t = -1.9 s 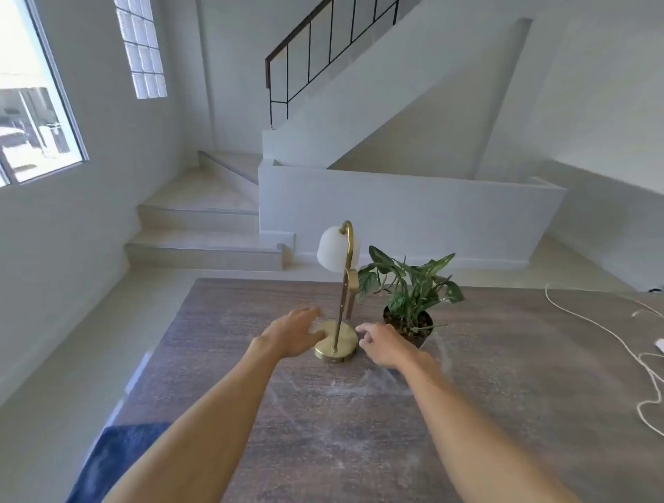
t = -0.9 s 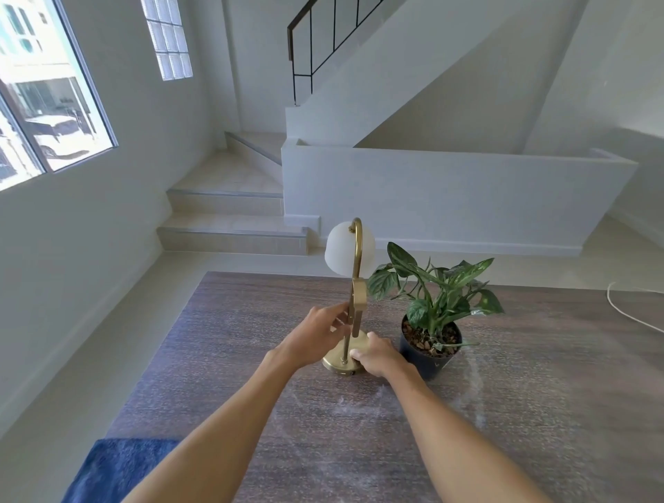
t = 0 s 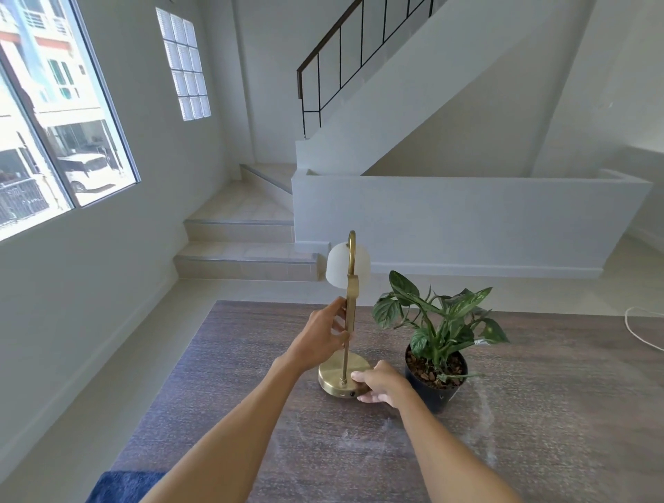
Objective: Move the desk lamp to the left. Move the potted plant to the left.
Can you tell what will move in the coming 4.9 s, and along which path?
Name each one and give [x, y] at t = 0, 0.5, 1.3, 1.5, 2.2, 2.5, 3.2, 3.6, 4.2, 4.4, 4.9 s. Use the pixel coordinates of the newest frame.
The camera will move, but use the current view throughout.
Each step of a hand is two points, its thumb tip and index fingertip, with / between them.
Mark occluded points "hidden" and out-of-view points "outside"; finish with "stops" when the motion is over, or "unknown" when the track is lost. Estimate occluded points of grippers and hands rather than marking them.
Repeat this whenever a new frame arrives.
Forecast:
brass desk lamp with white shade: [350, 313] [321, 295] [233, 273] [226, 266] [218, 268] [216, 272] [217, 274] [212, 277] stops
left hand: [349, 333]/[353, 312] [318, 313]/[326, 289] [234, 281]/[238, 264] [223, 276]/[229, 261] [212, 281]/[218, 268] [212, 286]/[218, 274] [213, 293]/[213, 289] [224, 329]/[221, 325] [296, 370]/[289, 368] [336, 396]/[327, 392] [419, 430]/[400, 404]
right hand: [351, 377]/[363, 373] [324, 362]/[334, 358] [249, 335]/[262, 334] [244, 326]/[253, 324] [240, 322]/[254, 312] [241, 326]/[244, 321] [237, 328]/[246, 327] [240, 330]/[256, 321] [304, 379]/[315, 362] [338, 407]/[345, 387] [456, 440]/[457, 417]

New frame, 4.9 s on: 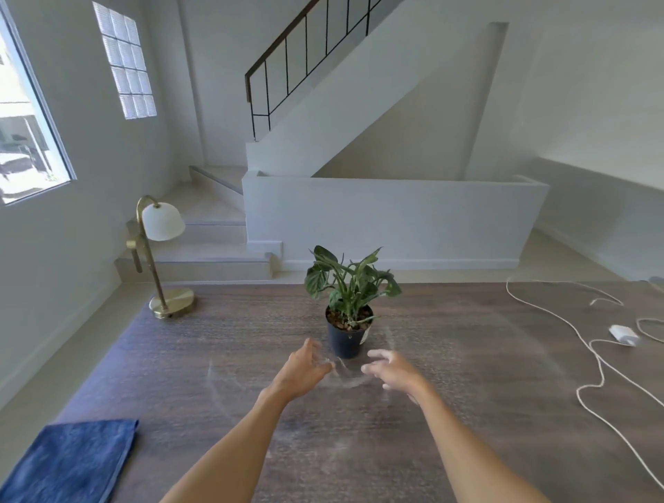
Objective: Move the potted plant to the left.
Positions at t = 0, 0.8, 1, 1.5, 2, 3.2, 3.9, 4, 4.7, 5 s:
leafy plant in dark pot: [351, 303] [352, 305] [350, 302] [338, 289] [284, 260] [223, 260] [220, 266] stops
left hand: [332, 362]/[320, 347] [348, 339]/[329, 316] [346, 335]/[328, 314] [329, 311]/[321, 303] [274, 281]/[268, 275] [207, 286]/[200, 273] [202, 293]/[197, 284] [199, 296]/[196, 287] [150, 344]/[159, 338] [100, 397]/[112, 385]
right hand: [362, 367]/[367, 355] [354, 348]/[366, 325] [353, 344]/[361, 322] [334, 318]/[346, 305] [275, 285]/[295, 278] [208, 287]/[234, 270] [214, 301]/[225, 287] [214, 300]/[223, 288] [185, 330]/[203, 317] [143, 383]/[163, 359]

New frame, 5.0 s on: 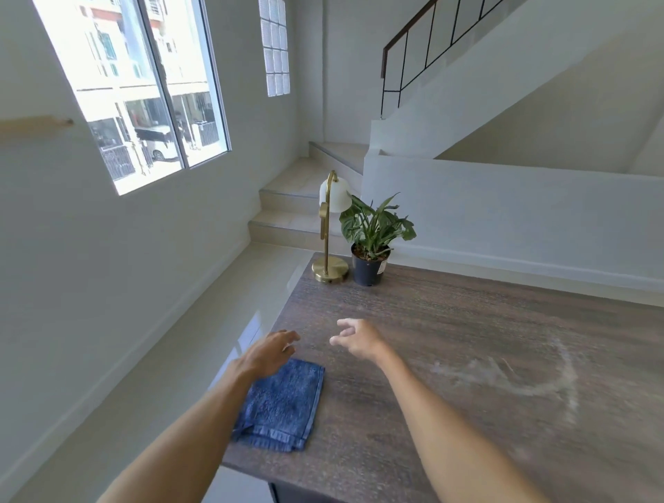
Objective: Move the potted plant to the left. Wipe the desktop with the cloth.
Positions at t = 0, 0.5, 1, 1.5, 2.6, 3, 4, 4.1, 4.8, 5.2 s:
folded blue cloth: [282, 402] [282, 402] [291, 375] [394, 362] [471, 401] [435, 351] [401, 410] [455, 422] [433, 383] [371, 319]
left hand: [293, 344]/[298, 335] [263, 358]/[267, 351] [281, 333]/[280, 339] [375, 322]/[379, 304] [410, 362]/[396, 338] [351, 353]/[342, 333] [341, 322]/[342, 304] [342, 323]/[342, 305] [338, 319]/[338, 301] [335, 311]/[334, 297]
right hand: [330, 341]/[338, 323] [300, 374]/[312, 354] [310, 350]/[315, 352] [407, 333]/[414, 337] [440, 387]/[454, 361] [406, 343]/[418, 323] [378, 405]/[374, 370] [430, 415]/[426, 383] [407, 374]/[409, 350] [351, 310]/[360, 294]

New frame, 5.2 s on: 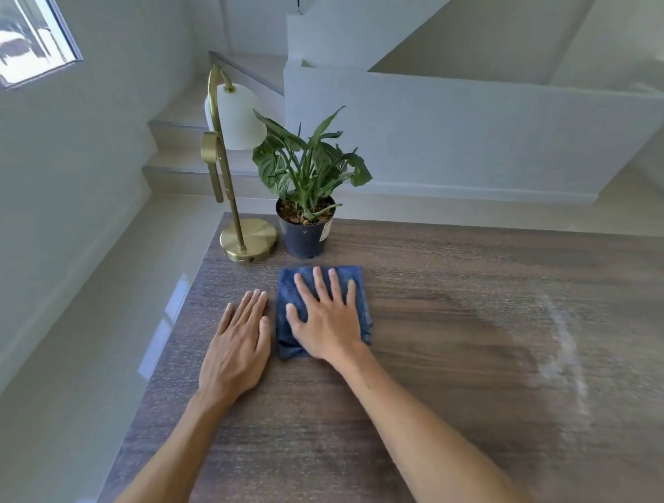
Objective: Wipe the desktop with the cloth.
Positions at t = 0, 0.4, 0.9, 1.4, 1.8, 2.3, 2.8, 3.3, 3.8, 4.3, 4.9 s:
folded blue cloth: [323, 311] [492, 364] [551, 476] [503, 470] [542, 336] [621, 356] [641, 451] [506, 434] [469, 295] [511, 273] [530, 292]
left hand: [266, 318]/[263, 289] [287, 325]/[273, 292] [335, 341]/[326, 306] [362, 351]/[340, 312] [404, 351]/[373, 310] [420, 348]/[385, 306] [419, 343]/[388, 305] [414, 320]/[390, 290] [395, 295]/[383, 277] [380, 277]/[374, 259] [380, 274]/[369, 257]
right hand: [292, 305]/[303, 275] [467, 356]/[462, 320] [522, 472]/[508, 414] [468, 476]/[451, 417] [512, 326]/[508, 297] [588, 339]/[578, 310] [604, 453]/[576, 399] [475, 452]/[454, 396] [443, 287]/[441, 262] [482, 261]/[490, 245] [499, 278]/[507, 258]

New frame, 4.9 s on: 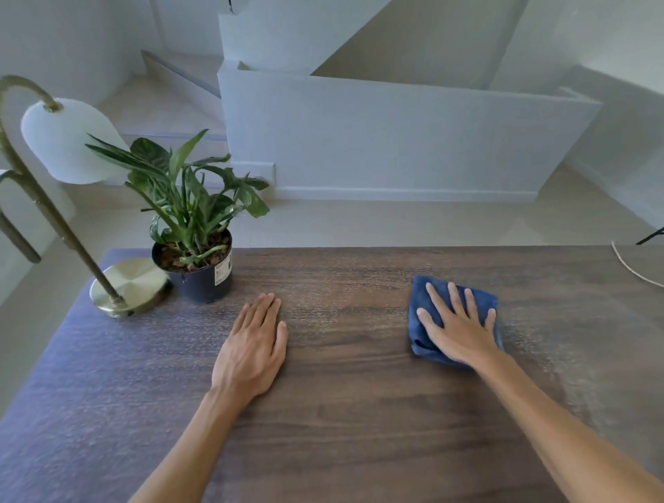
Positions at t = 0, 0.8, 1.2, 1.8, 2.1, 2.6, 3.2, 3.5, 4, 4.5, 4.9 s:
folded blue cloth: [454, 322] [411, 347] [574, 448] [621, 480] outside outside outside outside outside outside outside
left hand: [282, 322]/[275, 297] [301, 376]/[296, 338] [331, 411]/[308, 360] [402, 491]/[374, 423] outside/[370, 443] outside/[323, 471] outside outside outside outside outside
right hand: [422, 308]/[432, 284] [376, 337]/[383, 305] [534, 445]/[521, 395] [578, 472]/[559, 416] outside outside outside outside/[303, 501] outside outside outside

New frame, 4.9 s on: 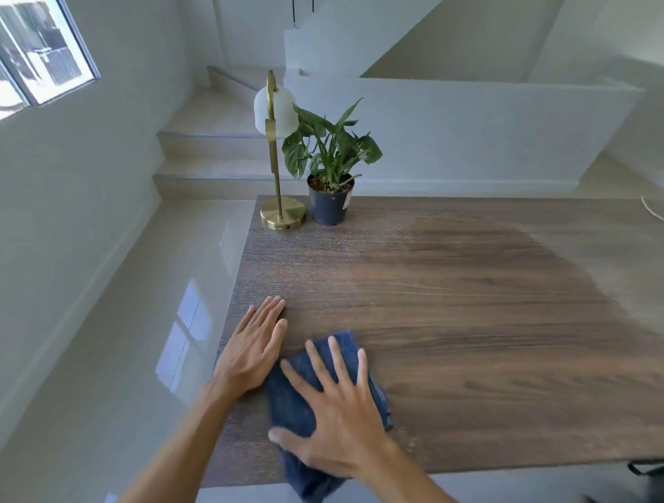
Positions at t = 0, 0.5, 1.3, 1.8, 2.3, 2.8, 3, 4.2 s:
folded blue cloth: [325, 410] [303, 328] [321, 386] [316, 280] [383, 247] [474, 245] [406, 235] [418, 284]
left hand: [281, 320]/[281, 297] [278, 305]/[272, 280] [267, 296]/[268, 280] [275, 280]/[265, 262] [312, 261]/[299, 242] [348, 249]/[334, 229] [352, 251]/[338, 234] [354, 249]/[345, 237]
right hand: [274, 427]/[285, 361] [255, 332]/[270, 291] [283, 397]/[282, 355] [287, 272]/[292, 249] [354, 236]/[364, 220] [446, 235]/[451, 220] [380, 229]/[384, 212] [395, 287]/[390, 257]

